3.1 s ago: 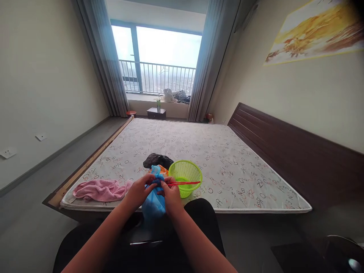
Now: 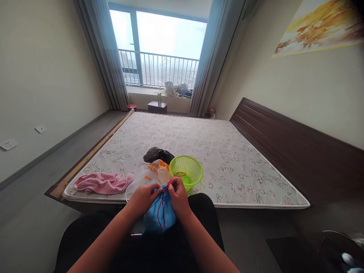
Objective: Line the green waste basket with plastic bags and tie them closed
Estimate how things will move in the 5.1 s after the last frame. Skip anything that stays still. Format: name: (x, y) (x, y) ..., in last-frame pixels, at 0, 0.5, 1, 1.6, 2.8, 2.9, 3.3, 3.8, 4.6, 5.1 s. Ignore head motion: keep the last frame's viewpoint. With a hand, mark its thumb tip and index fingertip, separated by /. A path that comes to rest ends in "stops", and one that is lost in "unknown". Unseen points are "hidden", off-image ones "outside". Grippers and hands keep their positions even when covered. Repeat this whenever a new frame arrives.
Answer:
left hand: (161, 189)/(160, 192) (163, 191)/(165, 190) (162, 194)/(161, 197) (167, 198)/(165, 200) (169, 197)/(165, 201) (169, 196)/(165, 200) (169, 197)/(165, 200) (170, 197)/(165, 201) (168, 196)/(161, 201) (163, 198)/(160, 199)
right hand: (170, 185)/(170, 185) (166, 187)/(166, 187) (167, 189)/(166, 189) (167, 191)/(168, 191) (169, 193)/(170, 192) (169, 193)/(170, 192) (169, 193)/(169, 192) (169, 194)/(170, 193) (169, 192)/(169, 192) (173, 191)/(169, 189)

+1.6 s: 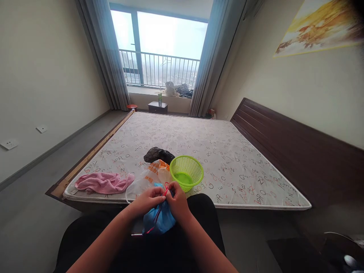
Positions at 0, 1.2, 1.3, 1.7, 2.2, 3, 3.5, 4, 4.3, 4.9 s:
left hand: (168, 198)/(166, 200) (170, 197)/(165, 201) (170, 196)/(166, 201) (169, 197)/(166, 201) (171, 197)/(165, 202) (168, 196)/(162, 201) (163, 198)/(160, 199) (167, 197)/(164, 197) (165, 195)/(161, 195) (161, 189)/(160, 190)
right hand: (168, 191)/(168, 191) (170, 193)/(170, 193) (170, 193)/(170, 193) (169, 193)/(170, 192) (170, 194)/(170, 193) (169, 192)/(169, 192) (173, 191)/(170, 189) (180, 188)/(178, 188) (188, 185)/(185, 185) (171, 192)/(171, 187)

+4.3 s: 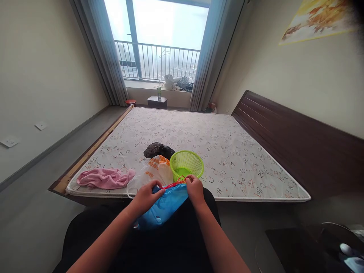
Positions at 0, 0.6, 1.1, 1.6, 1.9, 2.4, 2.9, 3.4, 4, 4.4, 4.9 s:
blue plastic bag with red drawstring: (165, 206) (157, 205) (160, 204) (163, 201) (162, 200) (164, 205) (164, 206) (163, 206) (164, 207) (163, 203) (159, 207)
left hand: (164, 190)/(161, 190) (161, 184)/(160, 185) (161, 189)/(161, 187) (161, 182)/(159, 187) (158, 180)/(158, 183) (166, 191)/(168, 193) (167, 192)/(166, 196) (168, 192)/(166, 198) (169, 197)/(169, 202) (163, 185)/(165, 188) (161, 185)/(163, 187)
right hand: (188, 179)/(185, 180) (170, 187)/(171, 182) (177, 183)/(174, 182) (185, 182)/(182, 173) (183, 177)/(184, 179) (171, 183)/(174, 185) (170, 184)/(174, 188) (170, 185)/(174, 189) (169, 186)/(172, 190) (179, 180)/(179, 185) (165, 196)/(165, 197)

